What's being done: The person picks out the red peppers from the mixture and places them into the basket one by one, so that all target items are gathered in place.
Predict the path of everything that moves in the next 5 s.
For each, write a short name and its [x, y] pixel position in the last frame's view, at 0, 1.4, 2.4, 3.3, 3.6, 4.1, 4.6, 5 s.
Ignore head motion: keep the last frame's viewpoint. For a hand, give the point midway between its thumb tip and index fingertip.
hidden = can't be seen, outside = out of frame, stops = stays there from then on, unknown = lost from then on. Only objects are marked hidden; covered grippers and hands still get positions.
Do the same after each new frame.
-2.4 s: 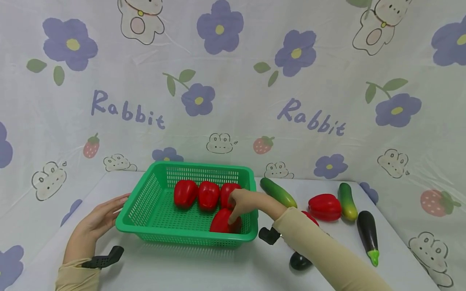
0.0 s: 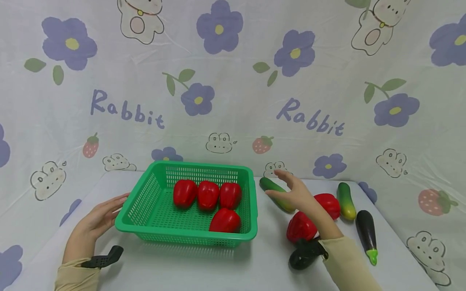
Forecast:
red bell pepper: [326, 206] [323, 207] [323, 206] [304, 182] [292, 177] [273, 172] [249, 171] [234, 174]
right hand: [271, 178] [320, 192] [320, 195] [303, 176] [293, 172] [273, 167] [252, 165] [238, 168]

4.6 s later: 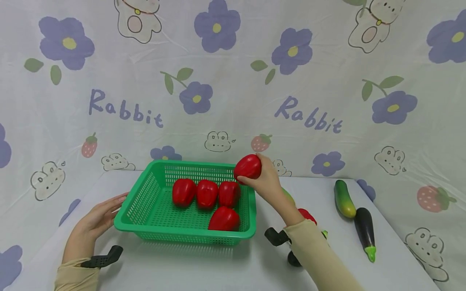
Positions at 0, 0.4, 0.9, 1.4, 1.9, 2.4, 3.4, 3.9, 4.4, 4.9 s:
red bell pepper: [248, 169] [233, 172] [220, 183] [209, 189] [204, 196] [203, 200] [200, 207] stops
right hand: [251, 164] [237, 167] [224, 176] [214, 180] [209, 186] [208, 191] [203, 198] stops

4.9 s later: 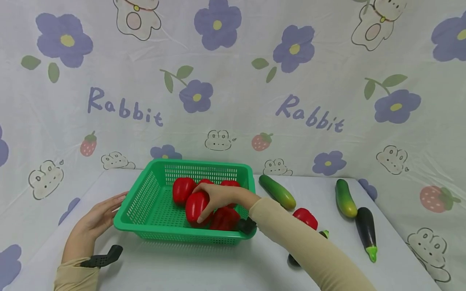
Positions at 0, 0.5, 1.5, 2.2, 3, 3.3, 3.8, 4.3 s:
red bell pepper: [199, 208] [197, 217] stops
right hand: [203, 201] [206, 206] [207, 199] [218, 188] [251, 184] [267, 187] [288, 197] [300, 206]

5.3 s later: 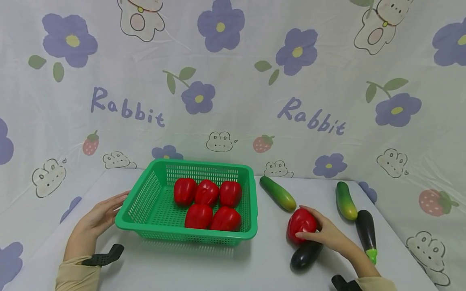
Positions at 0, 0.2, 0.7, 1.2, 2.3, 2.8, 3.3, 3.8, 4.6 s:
red bell pepper: [302, 226] [302, 224] [301, 223] [297, 211] [270, 182] [257, 174] [241, 166] [225, 162] [199, 171]
right hand: [296, 212] [295, 212] [296, 210] [294, 199] [271, 175] [257, 166] [243, 160] [228, 157] [203, 166]

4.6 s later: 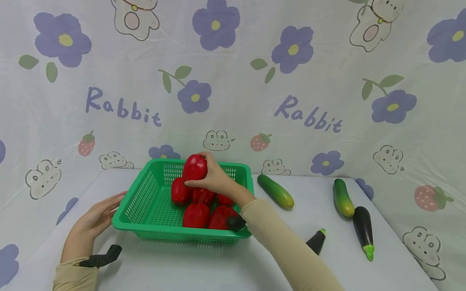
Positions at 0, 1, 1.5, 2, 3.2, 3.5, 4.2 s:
red bell pepper: [195, 171] [176, 191] [175, 198] [173, 201] [169, 209] [168, 209] [170, 215]
right hand: [200, 166] [182, 183] [182, 190] [180, 193] [175, 203] [174, 204] [179, 204]

